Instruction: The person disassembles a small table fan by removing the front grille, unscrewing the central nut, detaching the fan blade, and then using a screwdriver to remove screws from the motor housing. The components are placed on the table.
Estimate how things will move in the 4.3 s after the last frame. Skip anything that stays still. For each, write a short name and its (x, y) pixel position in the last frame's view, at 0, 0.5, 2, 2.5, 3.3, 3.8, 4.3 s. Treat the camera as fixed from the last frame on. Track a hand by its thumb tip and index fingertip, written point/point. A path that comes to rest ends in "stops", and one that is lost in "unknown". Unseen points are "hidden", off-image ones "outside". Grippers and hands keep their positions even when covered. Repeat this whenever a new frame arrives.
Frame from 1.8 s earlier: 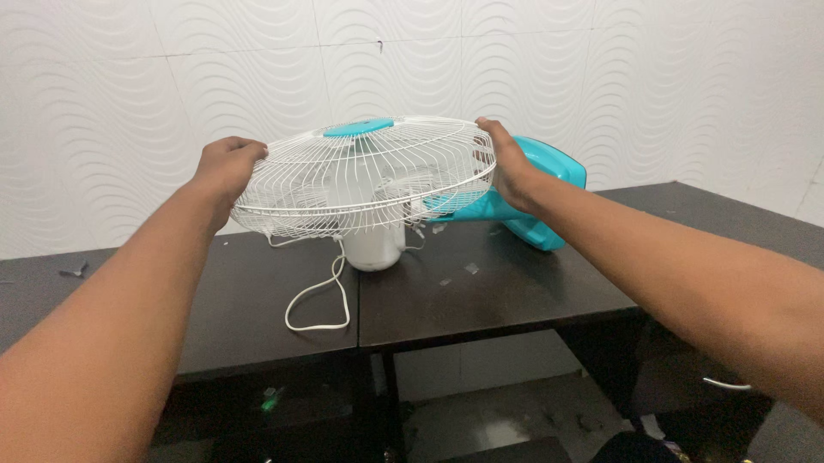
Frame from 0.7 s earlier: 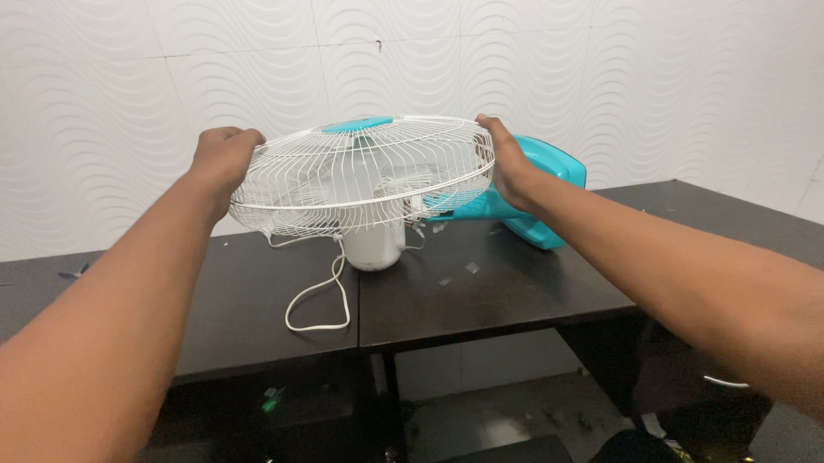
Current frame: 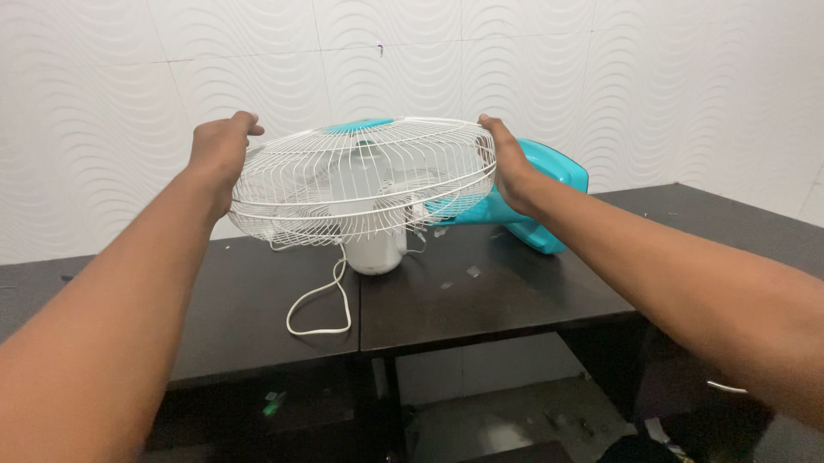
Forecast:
white wire front grille with teal badge: (360, 150) (360, 144) (270, 142) (122, 134) (99, 309) (94, 307) (249, 263)
left hand: (252, 118)/(262, 133) (245, 103)/(257, 116) (131, 163)/(131, 146) (30, 159)/(36, 170) outside outside (36, 242)/outside
right hand: (483, 118)/(468, 135) (483, 115)/(472, 129) (396, 78)/(379, 86) (212, 112)/(237, 37) (214, 339)/(137, 307) (218, 305)/(167, 253) (374, 131)/(368, 120)

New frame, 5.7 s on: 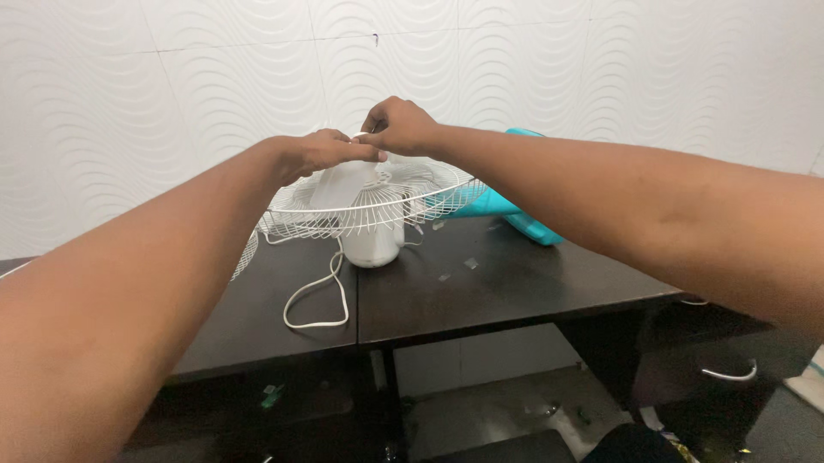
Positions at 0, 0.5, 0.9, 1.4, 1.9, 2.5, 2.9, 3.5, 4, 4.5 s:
left hand: (380, 164)/(348, 150) (378, 164)/(344, 145) (377, 162)/(344, 146) (375, 169)/(344, 149) (379, 170)/(341, 146) (355, 145)/(341, 140) (351, 143)/(343, 138) (359, 141)/(349, 140) (359, 141)/(348, 133) (359, 139)/(343, 134)
right hand: (359, 143)/(370, 137) (358, 144)/(368, 140) (354, 144)/(362, 139) (360, 149)/(365, 146) (359, 144)/(386, 139) (365, 134)/(359, 137) (363, 137)/(364, 140) (361, 125)/(369, 136) (367, 116)/(371, 133) (368, 119)/(372, 137)

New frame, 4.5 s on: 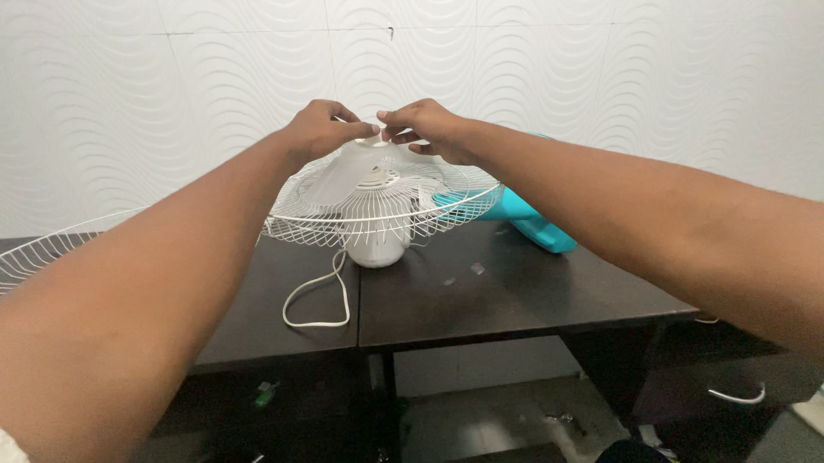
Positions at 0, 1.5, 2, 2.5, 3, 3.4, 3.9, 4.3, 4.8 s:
left hand: (368, 135)/(352, 130) (367, 137)/(352, 130) (371, 139)/(350, 129) (361, 139)/(352, 133) (364, 142)/(352, 132) (366, 134)/(352, 139) (376, 150)/(353, 139) (358, 143)/(355, 134) (371, 148)/(360, 144)
right hand: (379, 115)/(382, 134) (377, 127)/(376, 134) (378, 124)/(375, 132) (378, 125)/(381, 135) (379, 126)/(380, 136) (379, 125)/(379, 134) (382, 120)/(384, 134) (382, 124)/(383, 136) (382, 134)/(379, 138)

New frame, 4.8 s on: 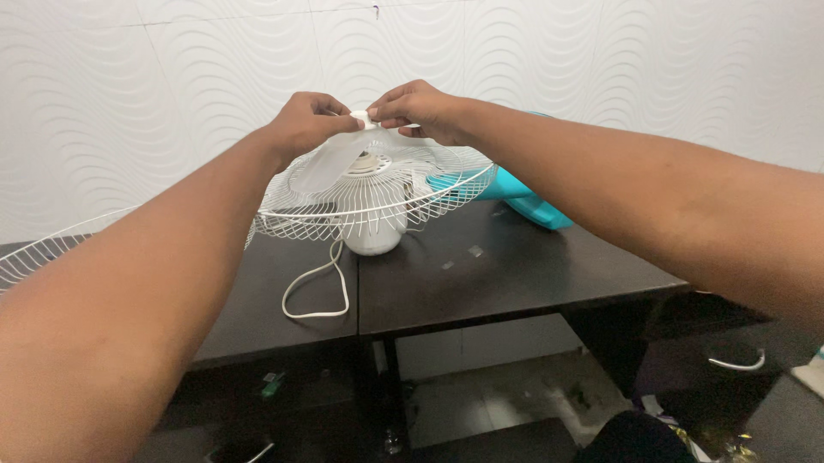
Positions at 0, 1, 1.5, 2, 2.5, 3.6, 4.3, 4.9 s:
white blade cap nut: (362, 120) (364, 120) (364, 118) (364, 120) (362, 116) (401, 54) (587, 33) (649, 147)
left hand: (360, 128)/(349, 125) (358, 128)/(341, 123) (353, 121)/(344, 119) (371, 125)/(350, 116) (348, 114)/(345, 112) (409, 78)/(382, 50) (579, 40)/(540, 27) (596, 113)/(570, 82)
right hand: (371, 114)/(368, 118) (373, 109)/(372, 115) (369, 115)/(373, 114) (370, 107)/(376, 117) (369, 103)/(375, 114) (404, 53)/(399, 46) (580, 27)/(572, 38) (641, 150)/(650, 146)

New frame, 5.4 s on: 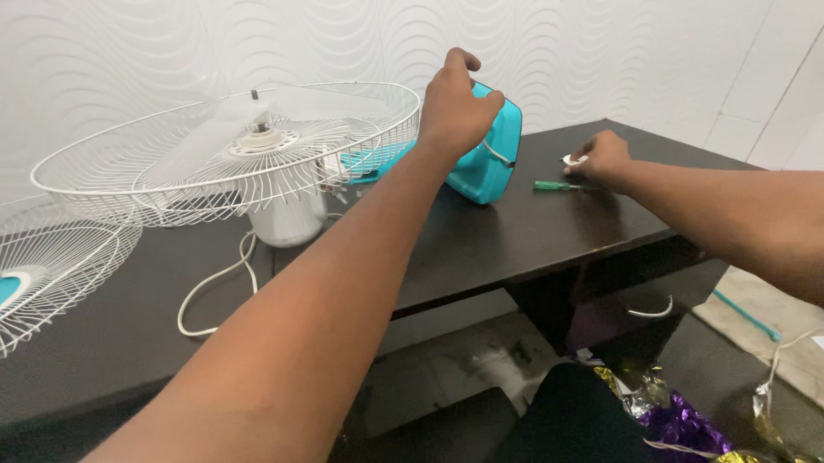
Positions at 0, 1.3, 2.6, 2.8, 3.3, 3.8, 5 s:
translucent fan blade: (254, 109) (254, 109) (249, 120) (248, 115) (233, 86) (31, 40) outside
left hand: (497, 99)/(470, 66) (241, 64)/(215, 58) (227, 106)/(243, 136) (228, 102)/(243, 131) (214, 72)/(224, 102) outside outside
right hand: (568, 172)/(577, 160) (363, 19)/(368, 16) (245, 103)/(280, 113) (244, 104)/(272, 108) (230, 78)/(262, 83) (156, 29)/(186, 18) (274, 131)/(277, 103)

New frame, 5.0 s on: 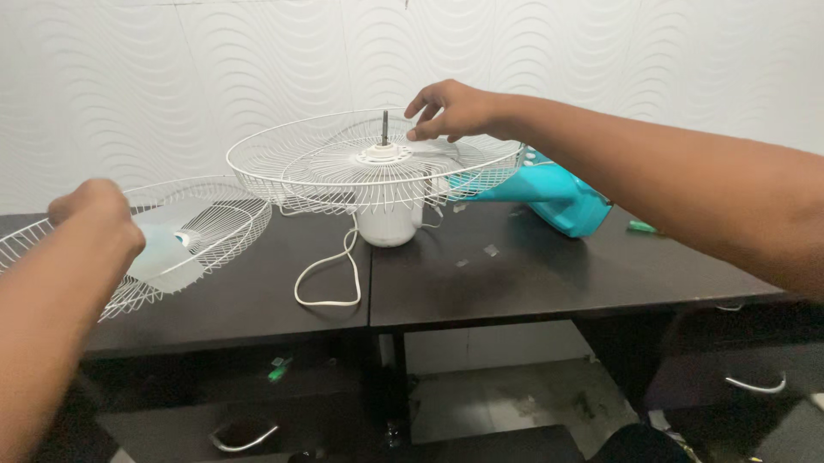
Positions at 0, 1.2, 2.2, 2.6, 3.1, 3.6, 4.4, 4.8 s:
left hand: (95, 177)/(76, 194) (385, 170)/(360, 144) (378, 163)/(372, 145) (377, 162)/(371, 140) (376, 163)/(376, 141) (377, 158)/(377, 142) (375, 155)/(373, 146) (371, 161)/(368, 155)
right hand: (409, 139)/(410, 116) (388, 160)/(392, 145) (389, 157)/(390, 152) (392, 160)/(391, 154) (403, 156)/(388, 143) (402, 155)/(393, 141) (396, 159)/(396, 145) (403, 149)/(392, 144)

